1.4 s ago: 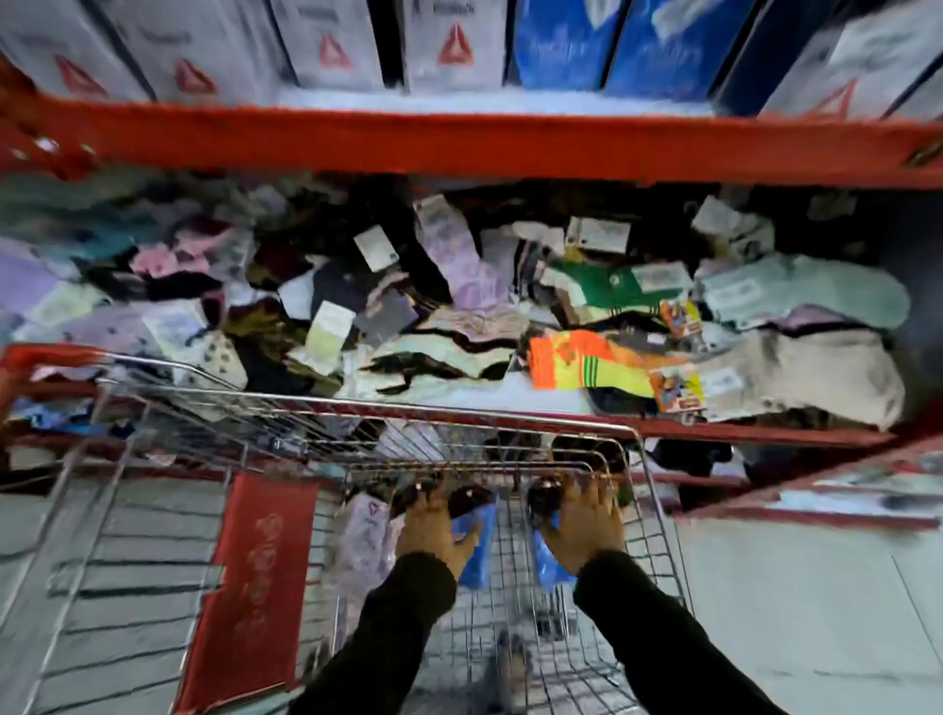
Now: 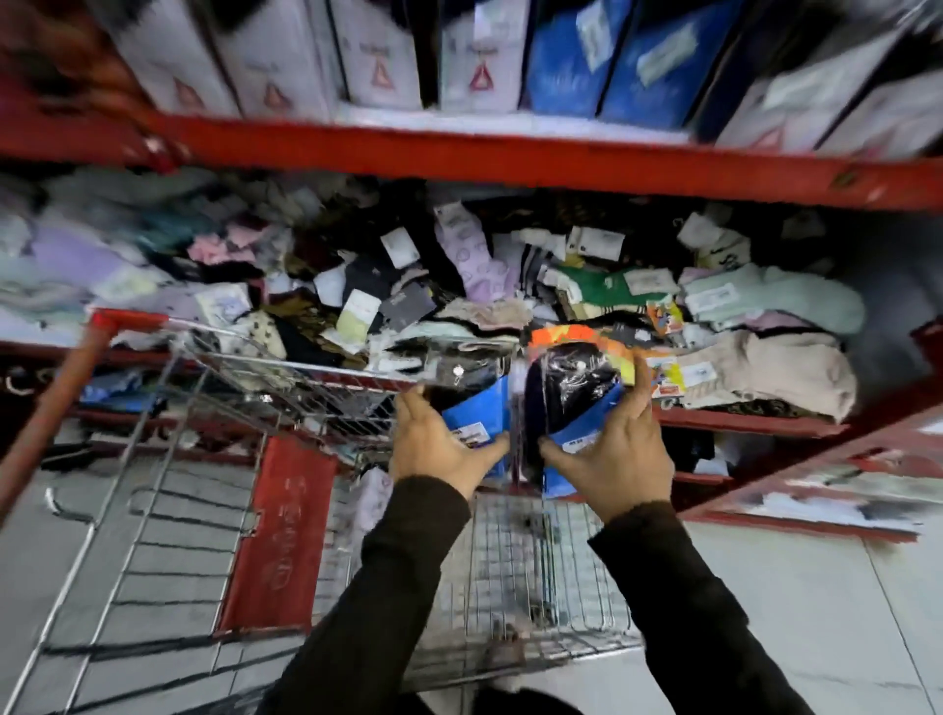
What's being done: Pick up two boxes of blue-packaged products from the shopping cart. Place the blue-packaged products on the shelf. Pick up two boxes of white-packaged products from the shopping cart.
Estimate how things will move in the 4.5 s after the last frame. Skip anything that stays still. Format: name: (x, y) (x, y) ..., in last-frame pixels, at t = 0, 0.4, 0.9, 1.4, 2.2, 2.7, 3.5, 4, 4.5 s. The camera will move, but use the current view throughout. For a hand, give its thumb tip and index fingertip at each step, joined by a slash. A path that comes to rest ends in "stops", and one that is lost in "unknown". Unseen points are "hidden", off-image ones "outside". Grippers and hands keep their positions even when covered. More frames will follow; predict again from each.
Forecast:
blue and black sock pack: (469, 410) (489, 160) (551, 40) (589, 59) stops
blue and black sock pack: (578, 408) (666, 168) (688, 43) (699, 72) stops
white and black Reebok sock pack: (368, 504) hidden hidden hidden (364, 487) (368, 490) (382, 495) (385, 503) (357, 417)
white and black Reebok sock pack: (413, 492) (413, 492) (413, 492) (413, 492) (415, 494) (417, 497) (438, 499) (447, 515) (462, 439)
left hand: (513, 434)/(428, 392) (547, 208)/(426, 121) (602, 80)/(501, 6) (470, 234)/(449, 182) (368, 514)/(352, 486) (376, 520)/(354, 497) (403, 520)/(359, 519) (409, 528)/(360, 522) (394, 464)/(355, 462)
right hand: (534, 437)/(641, 357) (627, 207)/(779, 79) (629, 84)/(750, 3) (566, 236)/(603, 191) (436, 516)/(437, 480) (431, 494)/(449, 488) (418, 491)/(468, 463) (418, 523)/(450, 477) (433, 465)/(511, 405)

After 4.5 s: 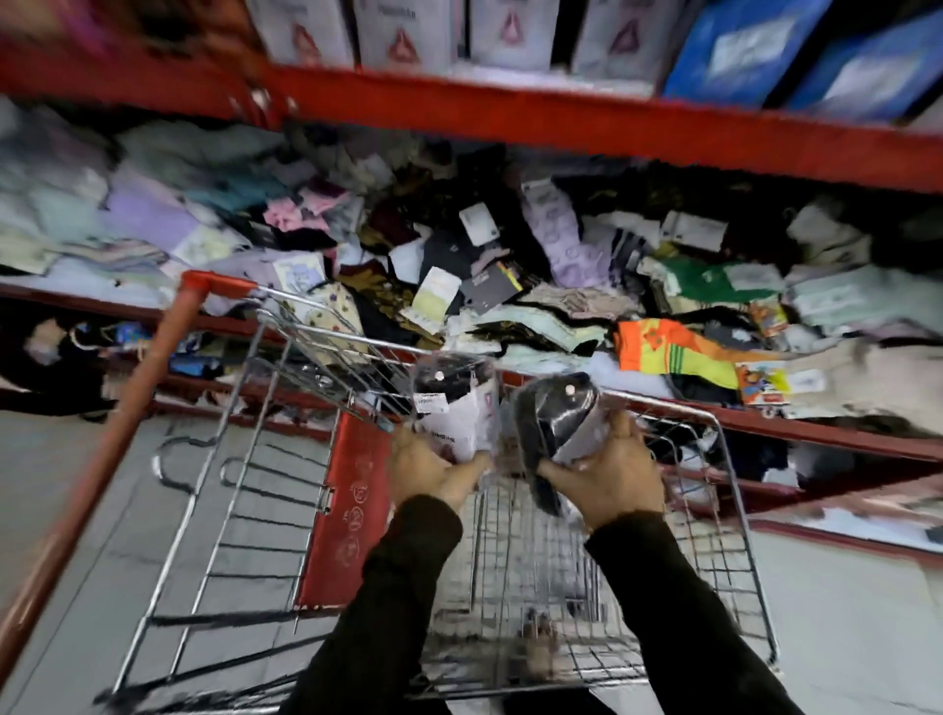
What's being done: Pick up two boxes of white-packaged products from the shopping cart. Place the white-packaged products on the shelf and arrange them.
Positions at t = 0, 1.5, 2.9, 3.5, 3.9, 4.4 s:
blue and black sock pack: (878, 65) (878, 65) (878, 65) (854, 48) (843, 47) (845, 51)
white and black Reebok sock pack: (455, 408) outside outside outside stops
white and black Reebok sock pack: (561, 439) outside outside outside stops
left hand: (489, 460)/(450, 454) (522, 73)/outside (552, 36)/outside (763, 43)/outside (746, 23)/outside (734, 2)/outside
right hand: (535, 465)/(616, 407) (655, 59)/outside outside (851, 25)/outside (873, 23)/outside (890, 26)/outside

